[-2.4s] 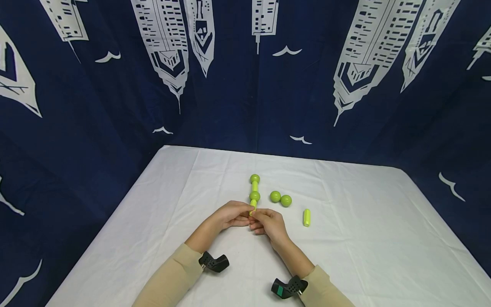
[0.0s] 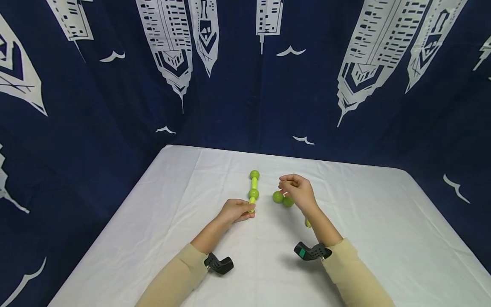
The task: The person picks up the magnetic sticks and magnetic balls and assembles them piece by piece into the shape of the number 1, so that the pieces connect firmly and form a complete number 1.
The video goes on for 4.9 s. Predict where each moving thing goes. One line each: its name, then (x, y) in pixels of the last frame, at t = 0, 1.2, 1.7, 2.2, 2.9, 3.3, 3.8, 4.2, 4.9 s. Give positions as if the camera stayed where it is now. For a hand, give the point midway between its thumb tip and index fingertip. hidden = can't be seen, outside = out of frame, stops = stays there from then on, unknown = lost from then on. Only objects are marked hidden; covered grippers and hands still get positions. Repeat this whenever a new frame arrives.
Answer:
green magnetic ball: (278, 197) (278, 196) (278, 196) (279, 191) (280, 190) (277, 197) (270, 207) (265, 213) (257, 217)
right hand: (286, 181) (281, 195) (282, 197) (282, 192) (282, 191) (279, 197) (272, 207) (268, 213) (261, 218)

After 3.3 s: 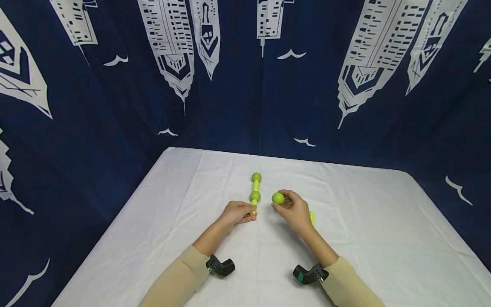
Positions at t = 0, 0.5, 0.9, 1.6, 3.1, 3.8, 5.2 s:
green magnetic ball: (278, 199) (271, 208) (266, 214) (259, 219) (256, 221) (254, 220) (261, 214)
right hand: (281, 199) (274, 209) (269, 215) (262, 220) (258, 222) (257, 221) (264, 215)

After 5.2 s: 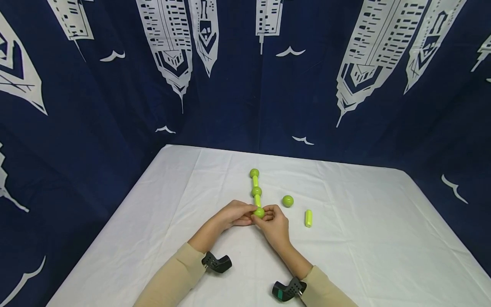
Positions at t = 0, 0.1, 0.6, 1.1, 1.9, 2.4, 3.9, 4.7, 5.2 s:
right hand: (263, 213) (263, 213) (264, 213) (263, 212) (263, 212) (274, 215) (317, 207) (314, 214) (314, 212)

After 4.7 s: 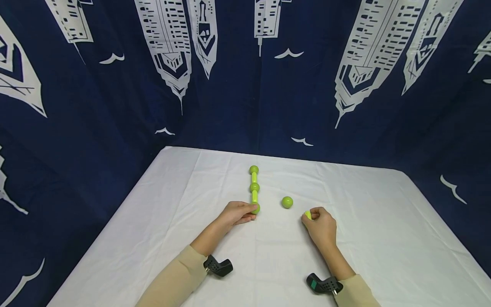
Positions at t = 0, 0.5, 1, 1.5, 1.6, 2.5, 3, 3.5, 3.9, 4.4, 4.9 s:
lime magnetic stick: (308, 217) (308, 215) (300, 217) (288, 219) (285, 219) (266, 223) (258, 224) (255, 223) stops
right hand: (313, 215) (313, 213) (306, 211) (293, 212) (290, 212) (271, 216) (263, 218) (261, 216) (261, 215) (261, 219) (260, 220)

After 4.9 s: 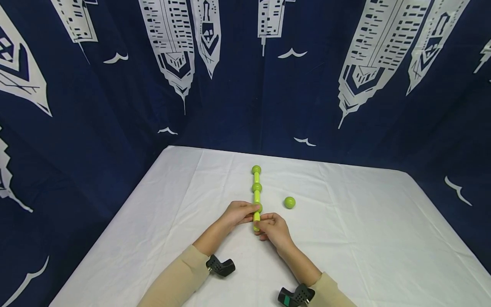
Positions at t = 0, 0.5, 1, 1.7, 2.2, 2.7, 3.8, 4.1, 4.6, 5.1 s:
green magnetic ball: (257, 208) (257, 208) (258, 205) (259, 203) (258, 203) (256, 198) stops
lime magnetic stick: (257, 222) (256, 221) (259, 218) (259, 217) (259, 216) (256, 210) stops
right hand: (263, 220) (263, 218) (265, 215) (267, 214) (266, 214) (266, 214) (286, 198) (298, 190) (300, 190) (297, 198)

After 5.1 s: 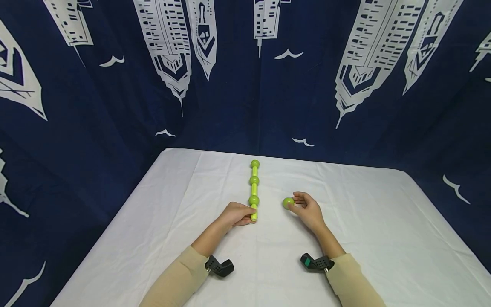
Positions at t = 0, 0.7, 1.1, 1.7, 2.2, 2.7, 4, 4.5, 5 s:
green magnetic ball: (288, 203) (288, 202) (288, 202) (289, 202) (287, 202) (282, 205) (268, 217) (263, 221) (259, 224)
right hand: (295, 199) (293, 202) (293, 203) (293, 202) (291, 203) (286, 206) (273, 217) (267, 222) (263, 226)

